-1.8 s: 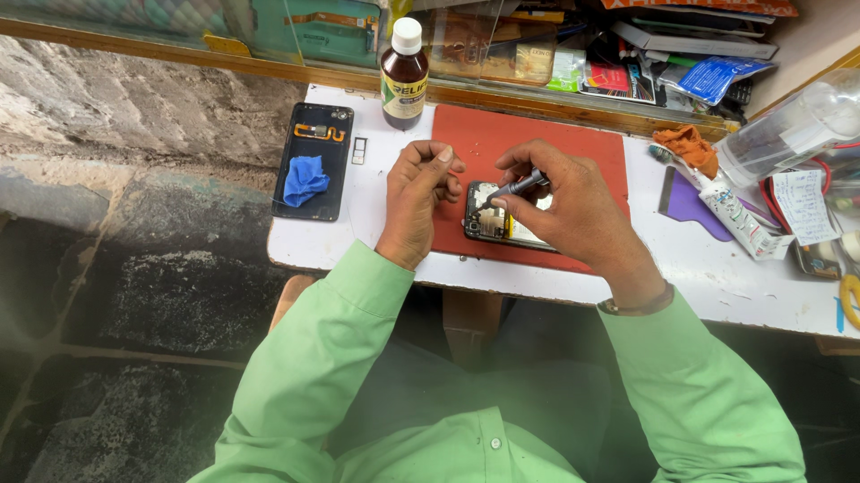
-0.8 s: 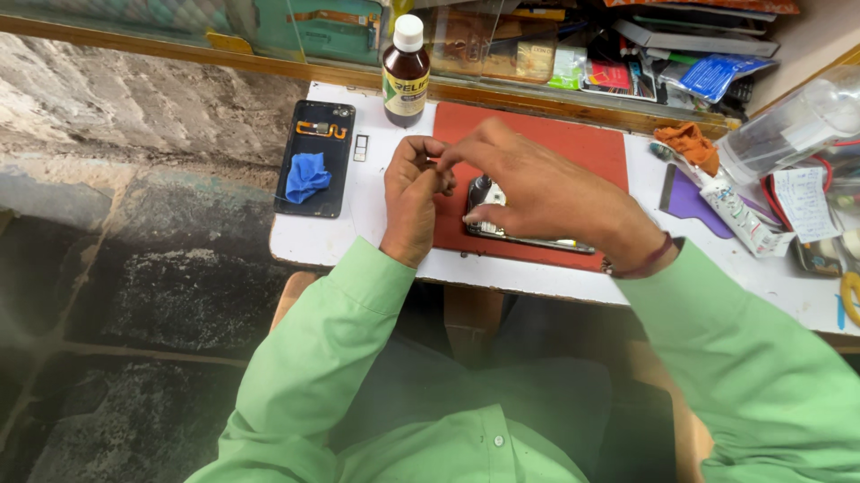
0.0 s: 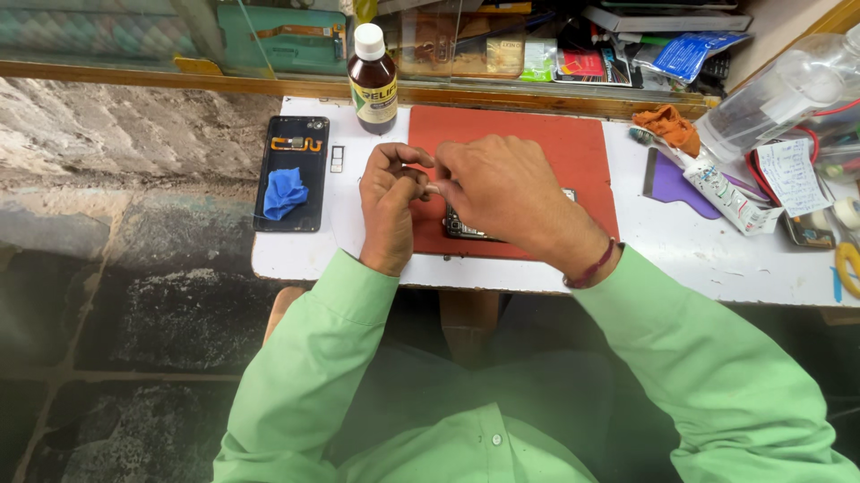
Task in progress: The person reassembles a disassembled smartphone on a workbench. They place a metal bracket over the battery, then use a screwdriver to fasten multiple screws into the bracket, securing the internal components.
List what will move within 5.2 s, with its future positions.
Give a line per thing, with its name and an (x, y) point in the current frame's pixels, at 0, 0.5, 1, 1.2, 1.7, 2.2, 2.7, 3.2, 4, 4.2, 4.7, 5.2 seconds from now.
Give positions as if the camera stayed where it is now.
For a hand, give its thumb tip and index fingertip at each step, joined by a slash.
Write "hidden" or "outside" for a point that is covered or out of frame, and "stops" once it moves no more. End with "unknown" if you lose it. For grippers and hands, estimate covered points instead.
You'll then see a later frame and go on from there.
grey precision screwdriver: (459, 188) (461, 187) (463, 186) (463, 186) (464, 183) (462, 179) (543, 169) (650, 209) (586, 215) (543, 213) (535, 215) (534, 211)
left hand: (416, 185)/(415, 157) (417, 183)/(416, 157) (418, 183)/(417, 156) (417, 183)/(416, 156) (416, 183)/(415, 157) (418, 180)/(419, 156) (433, 174)/(431, 154) (456, 140)/(450, 145) (466, 191)/(453, 170) (470, 197)/(455, 172) stops
right hand: (444, 196)/(449, 172) (451, 195)/(450, 178) (448, 203)/(438, 172) (451, 193)/(448, 168) (440, 201)/(431, 161) (446, 196)/(433, 166) (531, 176)/(540, 152) (646, 206)/(666, 198) (577, 226)/(608, 207) (536, 220)/(563, 201) (530, 223)/(554, 203) (532, 217)/(552, 196)

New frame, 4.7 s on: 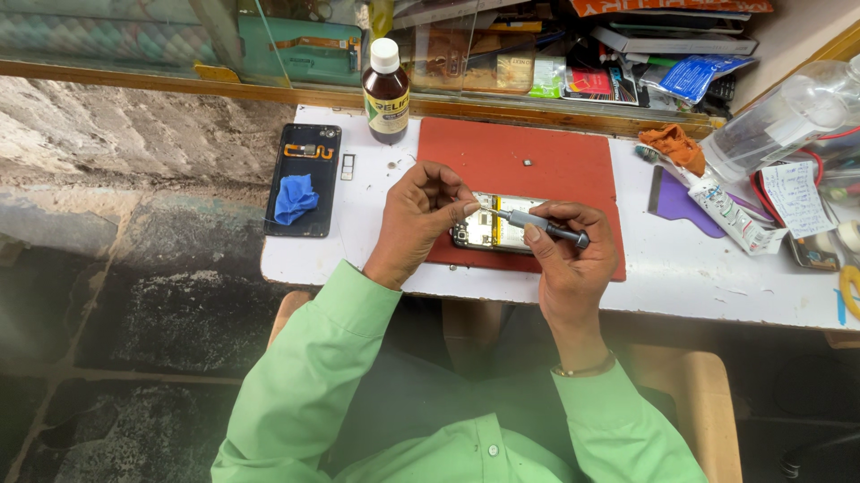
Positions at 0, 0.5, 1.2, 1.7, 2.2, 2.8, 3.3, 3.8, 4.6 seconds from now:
grey precision screwdriver: (537, 224) (537, 220) (500, 169) (493, 165) (489, 163) (464, 159) (463, 154) (460, 169) (470, 155)
left hand: (471, 205)/(457, 181) (472, 203)/(460, 186) (423, 165)/(417, 161) stops
right hand: (532, 232)/(556, 213) (534, 226)/(554, 205) (485, 181)/(490, 151) (480, 177)/(481, 148) (477, 174)/(476, 145) (453, 179)/(439, 150) (449, 179)/(435, 141) (452, 152)/(467, 136) (450, 183)/(433, 138)

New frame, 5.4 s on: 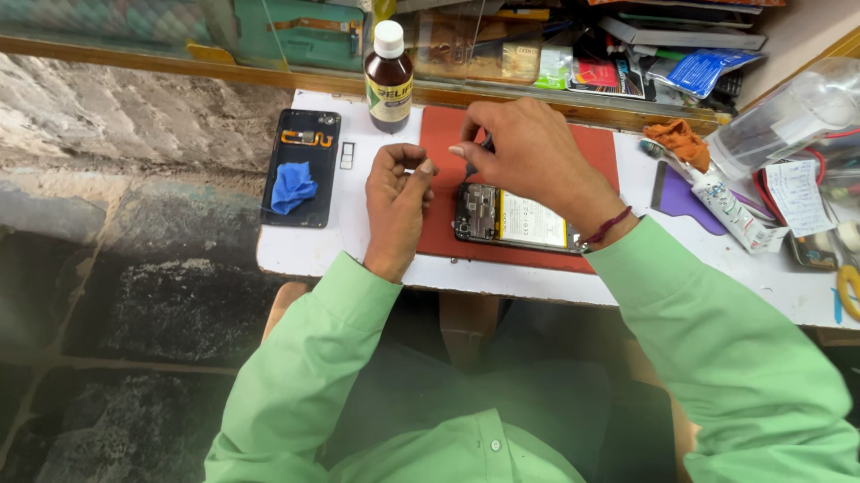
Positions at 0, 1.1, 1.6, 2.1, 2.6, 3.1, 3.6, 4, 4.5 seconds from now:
grey precision screwdriver: (477, 158) (482, 144) (478, 147) (478, 146) (630, 174) (657, 216) (656, 215) (653, 214) (609, 225)
left hand: (431, 162)/(424, 154) (432, 161)/(425, 154) (430, 163)/(423, 156) (432, 163)/(424, 155) (449, 172)/(443, 165) (477, 151)/(461, 151) (467, 154)/(455, 156) (451, 178)/(435, 173) (483, 200)/(465, 172)
right hand: (470, 147)/(480, 133) (461, 159)/(459, 132) (463, 170)/(452, 134) (464, 163)/(452, 129) (624, 175)/(653, 154) (659, 214)/(684, 208) (657, 211)/(680, 207) (654, 212)/(677, 207) (605, 234)/(635, 218)

